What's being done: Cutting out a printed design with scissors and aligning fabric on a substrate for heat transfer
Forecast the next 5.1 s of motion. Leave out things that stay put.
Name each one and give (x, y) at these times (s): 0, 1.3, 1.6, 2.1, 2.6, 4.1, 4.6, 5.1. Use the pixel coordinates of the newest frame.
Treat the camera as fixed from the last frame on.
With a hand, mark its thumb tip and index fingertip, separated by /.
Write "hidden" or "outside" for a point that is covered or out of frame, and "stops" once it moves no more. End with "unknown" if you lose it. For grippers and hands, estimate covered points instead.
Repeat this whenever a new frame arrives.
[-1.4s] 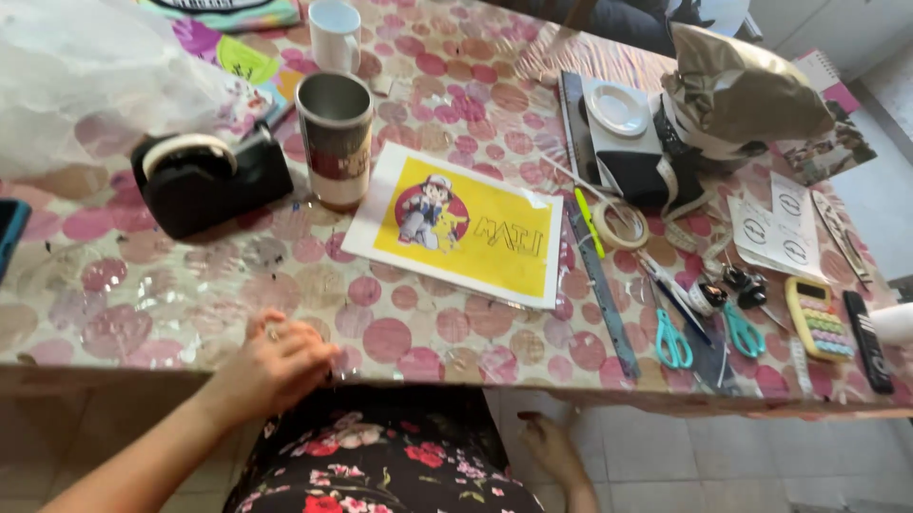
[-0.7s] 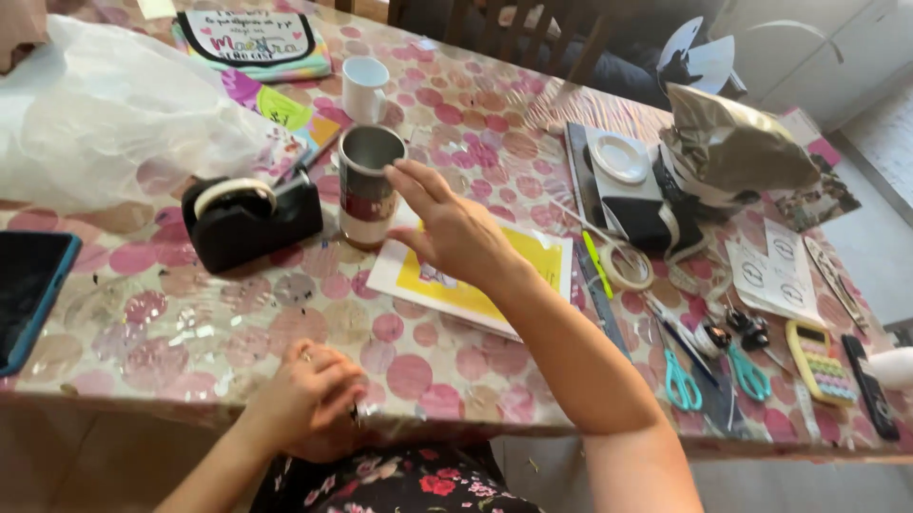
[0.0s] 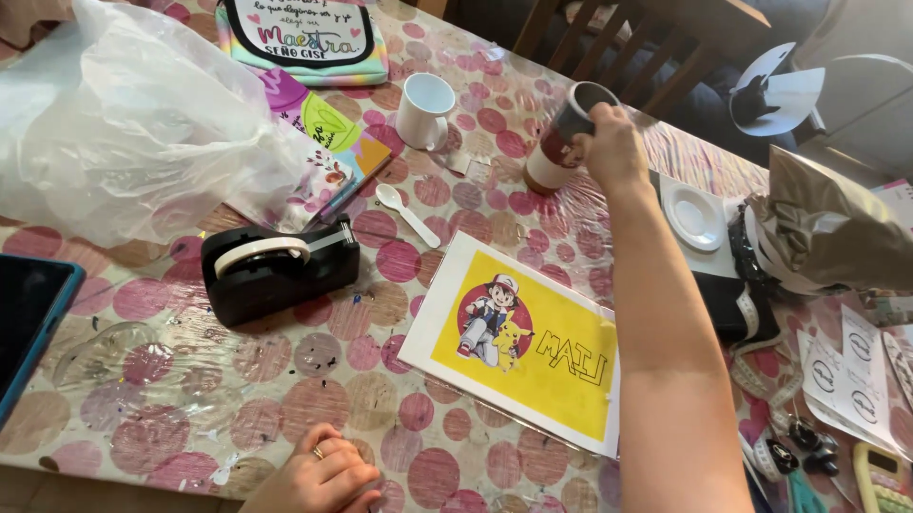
printed steel tumbler: (566, 138) (568, 161) stops
yellow Pokémon printed sheet: (521, 339) (521, 339) (521, 339) (508, 328) (527, 343) (621, 307) (539, 310) (519, 308)
teal-handled scissors: (730, 493) (730, 493) (730, 493) (730, 493) (730, 493) (730, 493) (730, 493) outside
left hand: (380, 492)/(373, 478) (366, 480)/(362, 465) (373, 459)/(390, 412) (418, 382)/(436, 332) (427, 376)/(439, 329) (531, 336)/(554, 292) (479, 327)/(503, 314) (467, 317)/(485, 295)
right hand: (578, 138)/(590, 127) (471, 248)/(476, 203) (604, 309)/(604, 289) (611, 333)/(624, 324) (628, 343)/(632, 337) (833, 362)/(821, 353) (778, 440)/(775, 438) outside

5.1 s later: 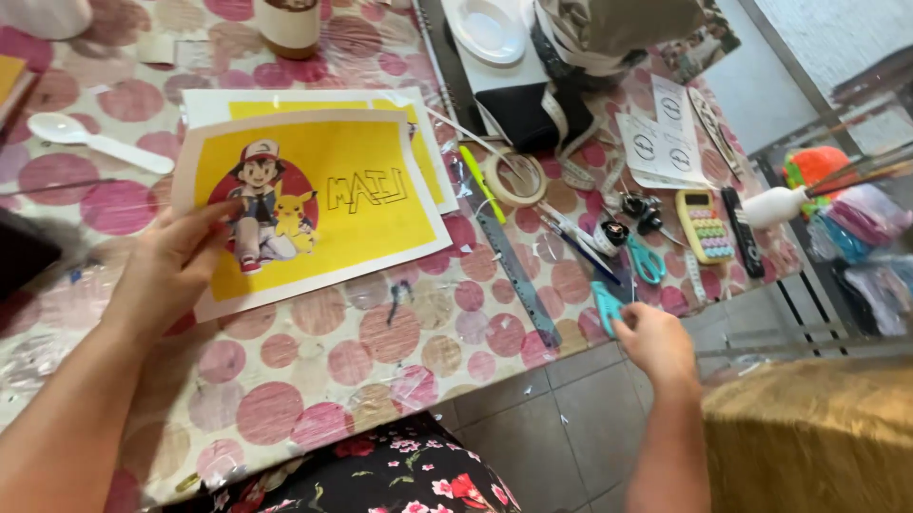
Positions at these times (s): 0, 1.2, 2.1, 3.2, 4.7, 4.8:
yellow Pokémon printed sheet: (311, 202) (53, 164) (114, 181) (111, 179) (162, 216) (165, 216)
teal-handled scissors: (605, 299) (365, 229) (353, 239) (357, 242) (378, 234) (377, 234)
left hand: (225, 239)/(238, 204) outside (27, 295)/(15, 287) (20, 293)/outside (57, 313)/outside (60, 313)/outside
right hand: (615, 321)/(623, 320) (364, 267)/(368, 274) (354, 279)/(354, 283) (347, 279)/(361, 285) (345, 272)/(344, 247) (344, 274)/(343, 248)

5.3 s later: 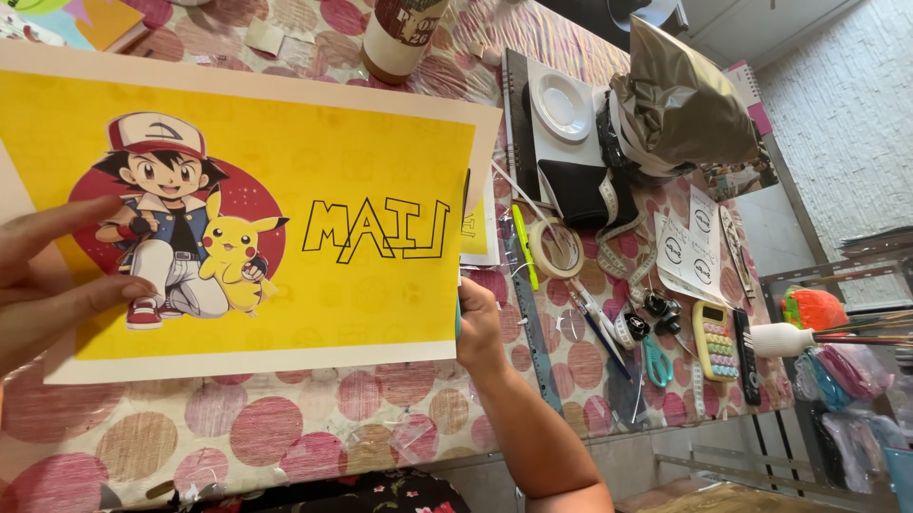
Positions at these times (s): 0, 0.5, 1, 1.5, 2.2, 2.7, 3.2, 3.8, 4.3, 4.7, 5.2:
yellow Pokémon printed sheet: (264, 225) (275, 237) (285, 254) (284, 269) (372, 254) (368, 219) (160, 109) (199, 128) (203, 124) (197, 122) (191, 122)
teal-handled scissors: (459, 285) (468, 287) (480, 281) (525, 245) (525, 233) (519, 241) (398, 298) (396, 296) stops
left hand: (139, 295)/(114, 202) (151, 303)/(133, 214) (168, 313)/(167, 230) (177, 317)/(196, 239) (233, 233)/(168, 114) (301, 299)/(313, 249) (113, 187)/(24, 94) (143, 212)/(62, 110) (144, 211)/(66, 108) (141, 210)/(61, 108) (138, 212)/(56, 105)
right hand: (422, 304)/(418, 284) (428, 304)/(426, 281) (442, 297)/(438, 280) (501, 261)/(488, 257) (469, 245)/(497, 229) (464, 244)/(494, 236) (393, 334)/(380, 332) (392, 343)/(381, 345) (395, 339)/(384, 341) (388, 335)/(385, 341) (380, 335)/(390, 343)

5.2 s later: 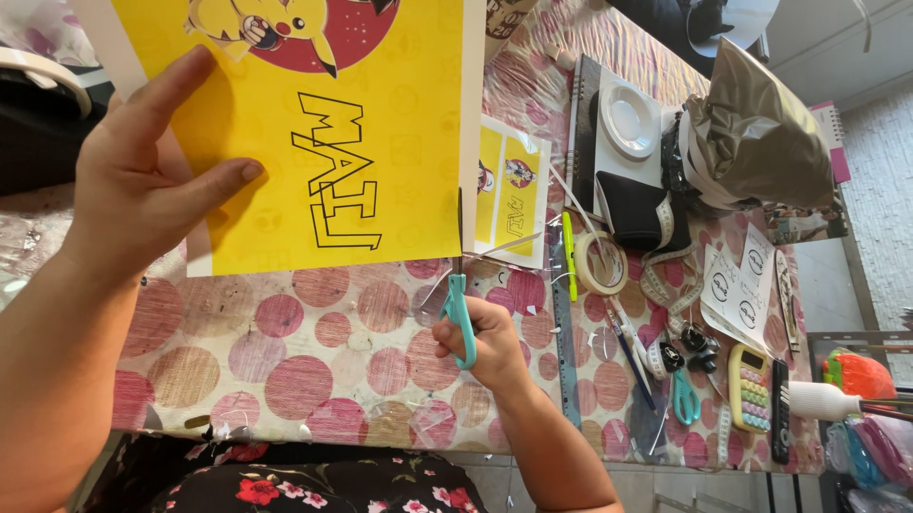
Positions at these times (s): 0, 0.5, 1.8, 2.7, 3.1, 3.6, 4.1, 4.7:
yellow Pokémon printed sheet: (314, 93) (331, 115) (383, 160) (407, 189) (409, 206) (421, 221) (424, 232) (434, 244)
teal-handled scissors: (458, 285) (463, 287) (497, 288) (514, 284) (521, 284) (536, 279) (545, 282) (550, 279)
left hand: (250, 171)/(206, 60) (263, 193)/(228, 89) (311, 241)/(308, 146) (330, 265)/(342, 178) (332, 276)/(349, 193) (341, 287)/(363, 208) (347, 297)/(373, 221) (350, 303)/(380, 229)
right hand: (434, 326)/(442, 336) (437, 323)/(444, 332) (455, 318)/(453, 287) (472, 303)/(468, 275) (481, 301)/(478, 275) (497, 301)/(490, 273) (509, 296)/(502, 269) (514, 282)/(511, 261)

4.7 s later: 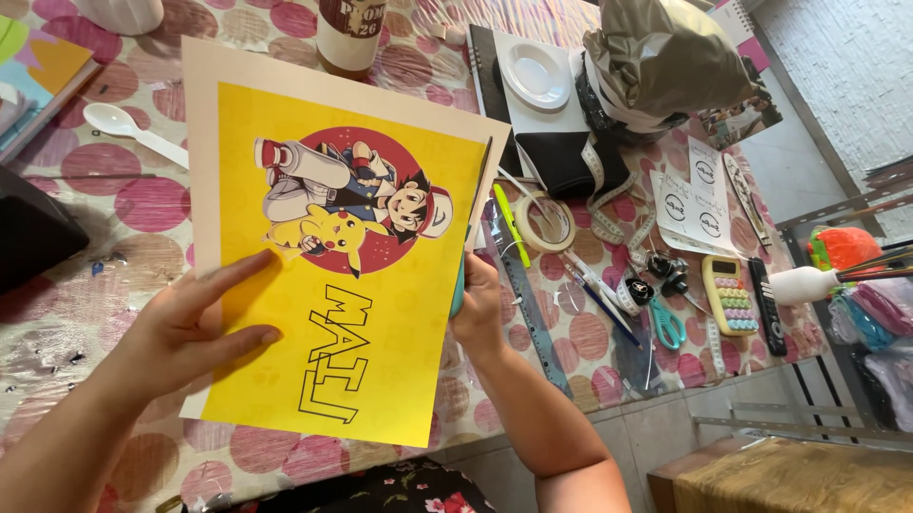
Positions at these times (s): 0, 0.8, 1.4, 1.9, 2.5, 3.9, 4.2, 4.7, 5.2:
yellow Pokémon printed sheet: (335, 259) (320, 320) (390, 267) (317, 225) (100, 140) (168, 143) (155, 145) (158, 148) (167, 154)
teal-handled scissors: (464, 256) (524, 209) (516, 211) (513, 226) (414, 256) (401, 266) (403, 265) stops
left hand: (266, 342)/(273, 262) (256, 350)/(297, 284) (273, 362)/(293, 232) (273, 350)/(261, 288) (160, 231)/(182, 256) (193, 246)/(194, 287) (190, 242)/(195, 296) (193, 245)/(199, 306) (190, 253)/(199, 285)
right hand: (427, 271)/(422, 251) (480, 220)/(478, 204) (463, 221)/(491, 208) (455, 228)/(496, 218) (390, 282)/(381, 281) (388, 307)/(386, 314) (386, 303)/(391, 316) stops

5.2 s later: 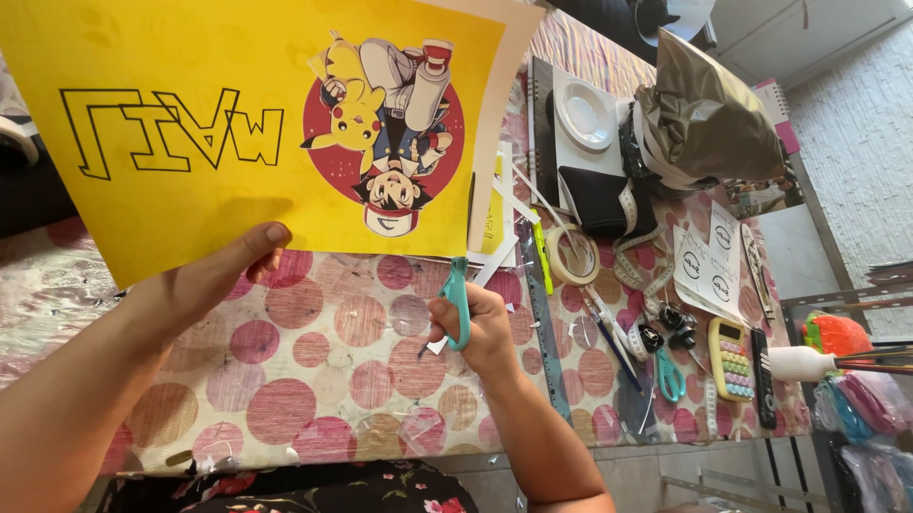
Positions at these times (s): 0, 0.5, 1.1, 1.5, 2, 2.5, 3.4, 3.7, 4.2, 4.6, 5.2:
yellow Pokémon printed sheet: (278, 128) (292, 138) (316, 153) (325, 160) (332, 173) (344, 177) (361, 188) (364, 275) (410, 224) (392, 238) (203, 117)
teal-handled scissors: (459, 271) (465, 274) (481, 273) (487, 272) (497, 271) (507, 267) (534, 247) (547, 250) (537, 248) (533, 252) (408, 312)
left hand: (280, 224)/(270, 256) (152, 187)/(234, 179) (309, 250)/(267, 291) (315, 257)/(278, 293) (319, 264)/(276, 296) (327, 270)/(282, 299) (309, 266)/(294, 279) (298, 273)/(309, 261) (322, 277)/(319, 188) (325, 282)/(349, 246) (171, 170)/(113, 89)
right hand: (431, 302)/(437, 319) (436, 296)/(436, 310) (451, 297)/(440, 294) (449, 296)/(446, 284) (458, 288)/(456, 264) (474, 285)/(467, 261) (514, 255)/(504, 256) (492, 266)/(509, 231) (474, 250)/(513, 238) (471, 254)/(501, 232) (399, 350)/(391, 346)

